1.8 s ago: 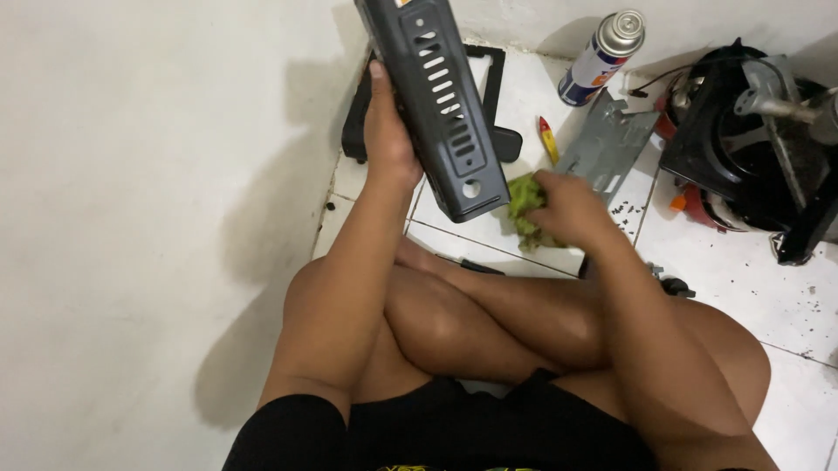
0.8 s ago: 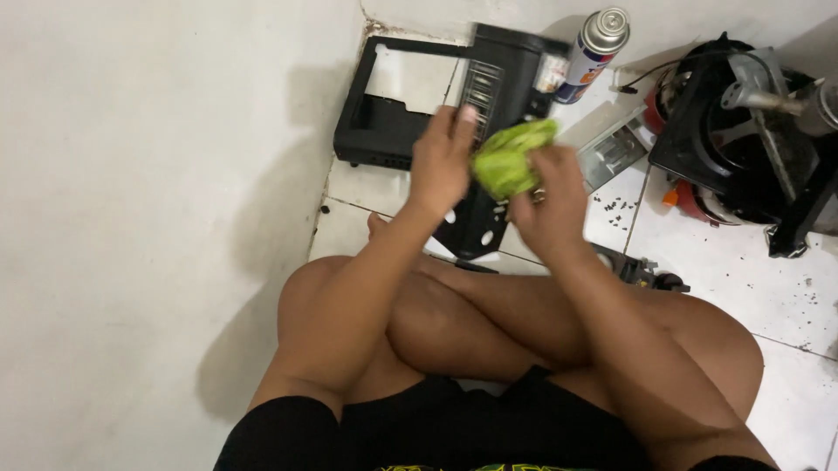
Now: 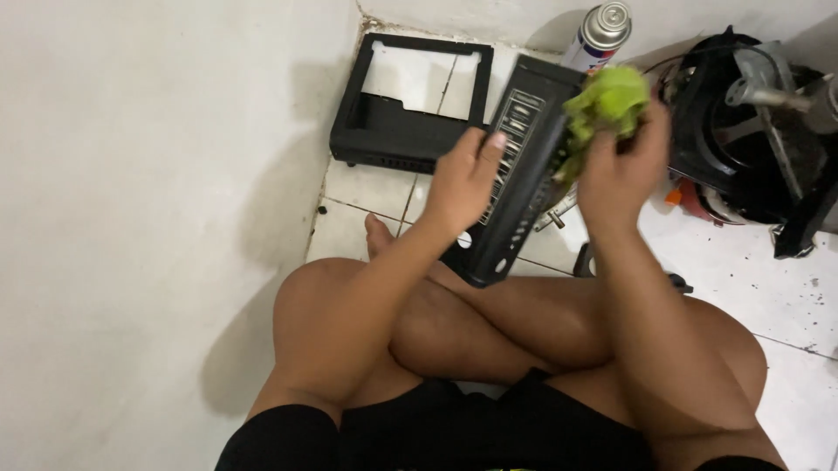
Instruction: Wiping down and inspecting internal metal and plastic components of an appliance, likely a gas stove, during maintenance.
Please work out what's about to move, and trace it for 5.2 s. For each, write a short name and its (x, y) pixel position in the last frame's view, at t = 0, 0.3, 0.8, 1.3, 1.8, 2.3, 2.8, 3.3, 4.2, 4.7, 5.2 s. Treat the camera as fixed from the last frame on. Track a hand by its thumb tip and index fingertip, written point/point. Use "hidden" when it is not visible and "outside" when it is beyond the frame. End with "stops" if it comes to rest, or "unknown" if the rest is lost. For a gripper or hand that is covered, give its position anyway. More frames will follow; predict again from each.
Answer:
black vented stove cover panel: (521, 167) (501, 152) (455, 121) (516, 101) (534, 213) (504, 104) (536, 179) (493, 125) (449, 120) (408, 104) (442, 115)
green cleaning cloth: (602, 111) (543, 139) (501, 165) (505, 150) (571, 115) (510, 138) (540, 129) (493, 159) (489, 169) (519, 190) (479, 225)
left hand: (502, 140)/(497, 153) (472, 125)/(474, 141) (420, 100)/(433, 115) (497, 147)/(493, 109) (539, 181)/(542, 154) (484, 130)/(492, 108) (516, 139)/(520, 134) (472, 113)/(487, 127) (378, 106)/(412, 95) (306, 97)/(344, 73) (342, 84)/(385, 65)
right hand: (606, 127)/(619, 98) (544, 163)/(554, 142) (517, 181)/(516, 158) (513, 174)/(515, 145) (570, 135)/(578, 118) (526, 167)/(524, 142) (554, 146)/(558, 124) (506, 188)/(491, 169) (493, 199)/(477, 182) (546, 203)/(534, 177) (572, 146)/(577, 124)

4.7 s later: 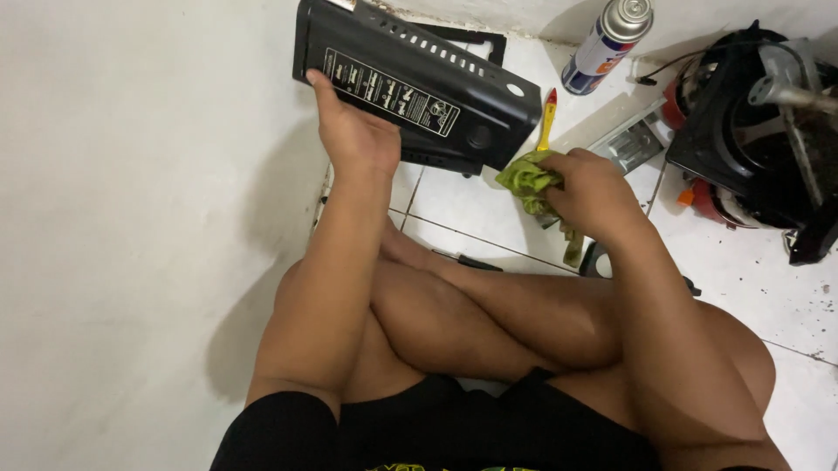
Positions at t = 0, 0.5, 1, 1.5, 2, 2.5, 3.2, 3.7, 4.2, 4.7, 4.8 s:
black vented stove cover panel: (416, 89) (451, 102) (478, 114) (479, 87) (461, 104) (467, 107) (501, 94) (520, 90) (496, 104) (459, 103) (463, 107)
green cleaning cloth: (533, 183) (492, 220) stops
left hand: (311, 79)/(351, 55) (349, 66)/(394, 47) (397, 79)/(451, 66) (387, 89)/(449, 69) (362, 101)/(413, 66) (383, 102)/(442, 72) (458, 90)/(469, 76) (481, 107)/(490, 81) (443, 97)/(463, 78) (388, 74)/(430, 58) (391, 75)/(437, 64)
right hand: (556, 197)/(544, 169) (586, 139)/(592, 115) (528, 177)/(527, 137) (535, 160)/(539, 132) (501, 183)/(528, 143) (490, 206)/(537, 113) (490, 198)/(565, 107) (494, 190)/(573, 107) (472, 207)/(539, 122) (548, 148)/(544, 120) (535, 159)/(528, 130)

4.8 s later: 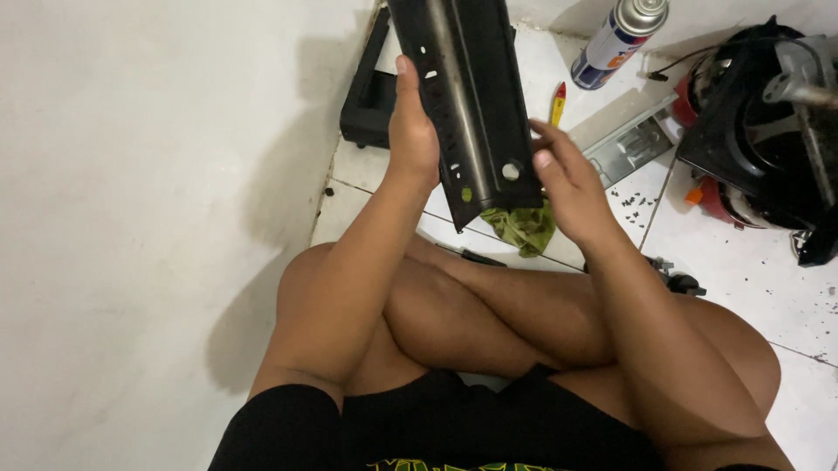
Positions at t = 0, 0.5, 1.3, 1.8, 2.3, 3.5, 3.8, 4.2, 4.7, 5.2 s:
black vented stove cover panel: (469, 102) (462, 98) (465, 99) (467, 100) (467, 100) (430, 89) (467, 99) (523, 136) (544, 163) (473, 105)
green cleaning cloth: (521, 228) (521, 228) (521, 228) (521, 228) (521, 228) (501, 195) (588, 112) (509, 133) (547, 111) (468, 187)
left hand: (398, 68)/(443, 58) (395, 73)/(423, 42) (399, 72)/(426, 46) (406, 73)/(438, 51) (405, 73)/(435, 49) (355, 64)/(396, 49) (418, 81)/(438, 73) (491, 109)/(487, 96) (525, 137)/(528, 118) (427, 85)/(445, 71)
right hand: (541, 156)/(533, 127) (543, 161)/(518, 127) (563, 138)/(527, 129) (532, 166)/(523, 136) (530, 168)/(517, 167) (524, 192)/(523, 165) (598, 140)/(620, 110) (513, 165)/(510, 151) (539, 156)/(542, 139) (479, 205)/(477, 191)

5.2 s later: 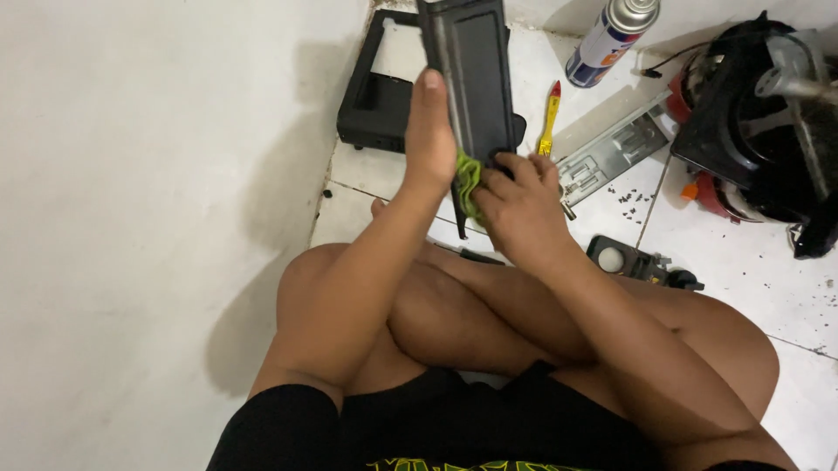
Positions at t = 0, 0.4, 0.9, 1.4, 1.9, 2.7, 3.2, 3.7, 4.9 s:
black vented stove cover panel: (474, 105) (527, 161) (412, 74) (442, 85) (547, 99) hidden outside outside outside
green cleaning cloth: (470, 186) (558, 146) (536, 145) (490, 218) stops
black rectangular stove frame: (390, 86) (390, 86) (390, 86) (390, 86) (390, 86) (390, 86) (390, 86) (390, 86) (439, 93)
left hand: (429, 84)/(446, 71) (524, 114)/(517, 112) (348, 58)/(384, 36) (382, 62)/(393, 42) (466, 75)/(501, 67) (483, 90)/(496, 85) (492, 83)/(504, 80) (484, 87)/(496, 83) (427, 152)/(442, 126)
right hand: (480, 205)/(478, 190) (565, 148)/(574, 128) (552, 158)/(557, 141) (531, 149)/(534, 132) (552, 176)/(545, 162) outside/(803, 43) outside outside outside

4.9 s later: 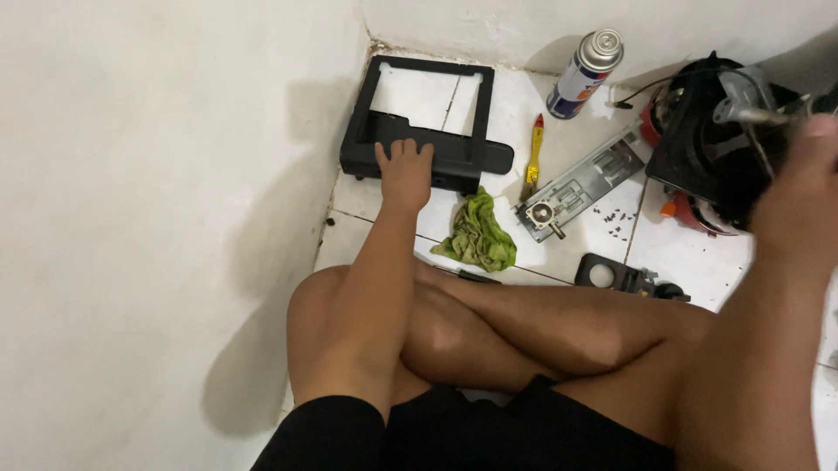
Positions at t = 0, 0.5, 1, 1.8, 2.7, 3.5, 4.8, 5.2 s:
green cleaning cloth: (477, 235) (477, 235) (477, 235) (477, 235) (466, 235) (467, 231) (637, 100) (643, 102)
black rectangular stove frame: (419, 124) (411, 103) (413, 57) (457, 74) (435, 78) (452, 74) (622, 123) (618, 121)
left hand: (413, 178)/(425, 153) (425, 167)/(433, 128) (312, 106)/(346, 59) (304, 111)/(382, 60) (376, 115)/(391, 77) (381, 115)/(397, 79) (522, 205)/(512, 131) (516, 215)/(515, 134)
right hand: (834, 127)/(811, 124) (519, 193)/(535, 166) (505, 222)/(510, 195) (485, 259)/(480, 225) (479, 261)/(478, 228) (482, 268)/(481, 252) (618, 149)/(640, 114) (630, 155)/(645, 122)

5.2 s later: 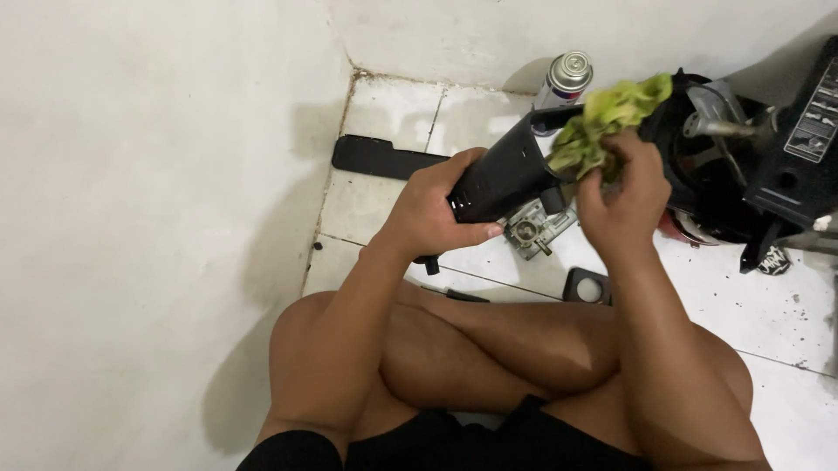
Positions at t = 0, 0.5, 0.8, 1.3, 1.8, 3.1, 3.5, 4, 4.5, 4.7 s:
green cleaning cloth: (608, 120) (665, 132) (668, 121) (554, 161) (459, 196) (499, 188) (438, 223) (487, 188) (509, 188) (458, 224)
black rectangular stove frame: (524, 164) (516, 154) (499, 133) (456, 103) (435, 99) (432, 106) (439, 108) (433, 110) (385, 103) (360, 105)
left hand: (492, 234)/(486, 157) (459, 206)/(449, 140) (427, 176)/(429, 134) (385, 150)/(386, 102) (371, 137)/(372, 104) (341, 137)/(363, 106) (339, 139)/(365, 106) (333, 134)/(359, 105) (318, 133)/(324, 105) (346, 141)/(315, 105)
right hand: (599, 170)/(609, 140) (689, 137)/(708, 125) (681, 150)/(702, 124) (572, 183)/(572, 157) (481, 236)/(470, 211) (525, 208)/(516, 180) (461, 244)/(454, 230) (516, 194)/(510, 179) (539, 198)/(537, 179) (479, 256)/(466, 224)

